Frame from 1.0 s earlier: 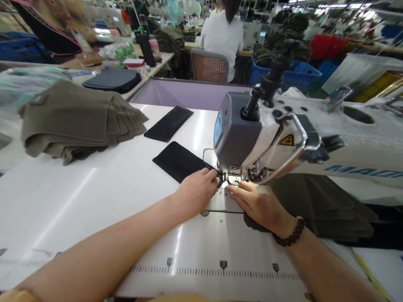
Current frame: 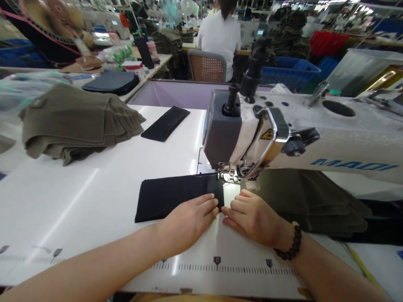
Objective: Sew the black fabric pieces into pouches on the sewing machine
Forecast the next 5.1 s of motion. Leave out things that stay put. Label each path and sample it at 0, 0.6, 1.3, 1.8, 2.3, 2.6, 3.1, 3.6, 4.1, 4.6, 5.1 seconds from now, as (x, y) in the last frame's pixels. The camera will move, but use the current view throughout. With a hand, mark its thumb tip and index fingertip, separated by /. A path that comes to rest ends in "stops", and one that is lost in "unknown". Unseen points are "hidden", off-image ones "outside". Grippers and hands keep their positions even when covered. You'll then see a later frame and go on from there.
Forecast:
black fabric pouch: (179, 196) (181, 175) (180, 165) (172, 150) (201, 190) (205, 175) (204, 168) (204, 167) (203, 165) (200, 153) (199, 152)
left hand: (214, 217)/(219, 212) (210, 196)/(218, 189) (211, 181)/(217, 178) (159, 151)/(175, 131) (203, 213)/(209, 202) (212, 194)/(214, 184) (213, 187)/(214, 182) (213, 185)/(212, 184) (213, 201)/(215, 200) (214, 182)/(214, 186) (215, 180)/(215, 181)
right hand: (223, 219)/(225, 216) (222, 202)/(221, 190) (222, 202)/(221, 189) (228, 203)/(224, 200) (220, 218)/(218, 213) (221, 209)/(219, 200) (221, 202)/(219, 191) (220, 202)/(218, 191) (221, 204)/(219, 198) (222, 195)/(220, 188) (222, 196)/(220, 188)

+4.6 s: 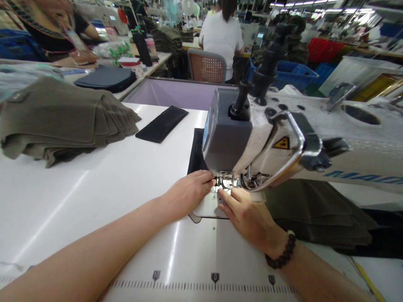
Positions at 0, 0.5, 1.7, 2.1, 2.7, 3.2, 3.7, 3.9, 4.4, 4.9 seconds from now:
black fabric pouch: (199, 157) (198, 155) (178, 189) (175, 172) (175, 166) (184, 124) stops
olive and black fabric piece: hidden hidden hidden (295, 206) (298, 204) (303, 215) outside outside (165, 291) (184, 249)
left hand: (213, 189)/(213, 192) (214, 186)/(214, 187) (209, 213)/(217, 204) (211, 192)/(215, 190) (202, 181)/(206, 183) (226, 226)/(245, 215) (238, 301)/(245, 296) (155, 273)/(181, 264) (123, 269)/(151, 258) (141, 245)/(146, 206)
right hand: (221, 203)/(219, 195) (222, 204)/(219, 194) (220, 214)/(220, 207) (253, 198)/(264, 204) (260, 200)/(268, 212) (308, 215)/(316, 230) unknown

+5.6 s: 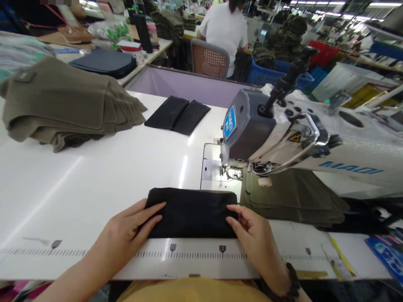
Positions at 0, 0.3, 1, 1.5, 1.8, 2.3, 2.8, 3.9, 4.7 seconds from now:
olive and black fabric piece: (192, 213) (190, 214) (190, 212) (192, 212) (191, 214) (191, 214) (193, 214) (192, 214) (215, 165)
left hand: (159, 218)/(166, 204) (152, 221)/(162, 205) (157, 219)/(162, 204) (154, 214)/(161, 202) (151, 213)/(159, 202) (151, 210)/(158, 201) (179, 210)/(186, 201) (169, 220)/(178, 205) (220, 182)/(217, 171)
right hand: (230, 217)/(226, 209) (231, 215)/(226, 206) (230, 212)/(226, 203) (229, 213)/(227, 203) (229, 215)/(227, 204) (228, 212)/(226, 204) (214, 211)/(202, 204) (200, 219)/(198, 198) (228, 199)/(225, 190)

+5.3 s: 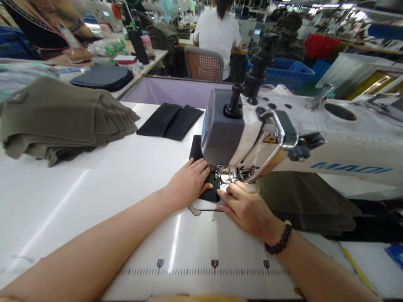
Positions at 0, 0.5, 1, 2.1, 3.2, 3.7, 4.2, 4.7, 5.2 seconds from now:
olive and black fabric piece: (203, 168) (203, 167) (200, 165) (189, 155) (176, 200) (177, 186) (177, 168) (179, 164) (176, 173)
left hand: (211, 184)/(206, 178) (211, 181)/(207, 176) (213, 196)/(211, 197) (212, 189)/(209, 189) (214, 222)/(217, 218) (208, 207)/(215, 199) (211, 187)/(214, 186) (200, 181)/(207, 176) (152, 161)/(164, 141)
right hand: (220, 205)/(218, 193) (221, 203)/(218, 191) (220, 205)/(217, 196) (220, 200)/(217, 186) (221, 218)/(221, 215) (218, 211)/(216, 201) (217, 203)/(215, 189) (219, 203)/(216, 195) (226, 204)/(220, 202)

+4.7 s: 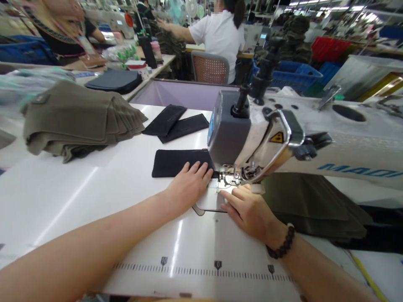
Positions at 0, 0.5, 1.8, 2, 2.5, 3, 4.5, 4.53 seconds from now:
olive and black fabric piece: (184, 164) (181, 172) (207, 171) (207, 171) (205, 170) (203, 162) (182, 200) (182, 200)
left hand: (205, 181)/(211, 176) (159, 160)/(171, 141) (216, 186)/(215, 187) (216, 185)/(214, 188) (214, 198)/(215, 197) (214, 193)/(217, 190) (212, 220)/(219, 214) (212, 220)/(219, 214)
right hand: (223, 203)/(220, 196) (230, 204)/(224, 203) (224, 202)/(221, 192) (224, 201)/(221, 191) (224, 204)/(222, 199) (224, 199)/(221, 188) (225, 217)/(227, 216) (226, 218)/(227, 218)

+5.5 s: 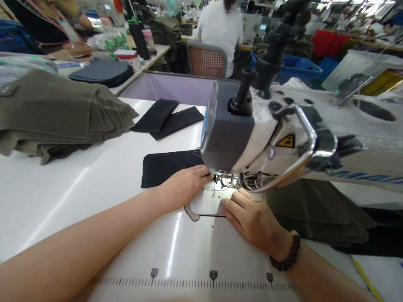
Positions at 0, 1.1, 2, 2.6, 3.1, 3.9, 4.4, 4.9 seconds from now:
olive and black fabric piece: (174, 168) (194, 119) stops
olive and black fabric piece: (310, 209) (305, 206) outside outside (172, 271) (175, 247) (175, 243) (176, 239)
left hand: (207, 184)/(214, 183) (180, 195)/(190, 181) (231, 298)/(264, 281) (146, 278)/(164, 268) (143, 240)/(149, 234) (141, 247)/(152, 221) stops
right hand: (223, 207)/(223, 208) (262, 200)/(266, 208) outside outside/(229, 293) (233, 254)/(229, 238) (229, 245)/(226, 231) (230, 237)/(225, 230) (230, 237)/(225, 226)

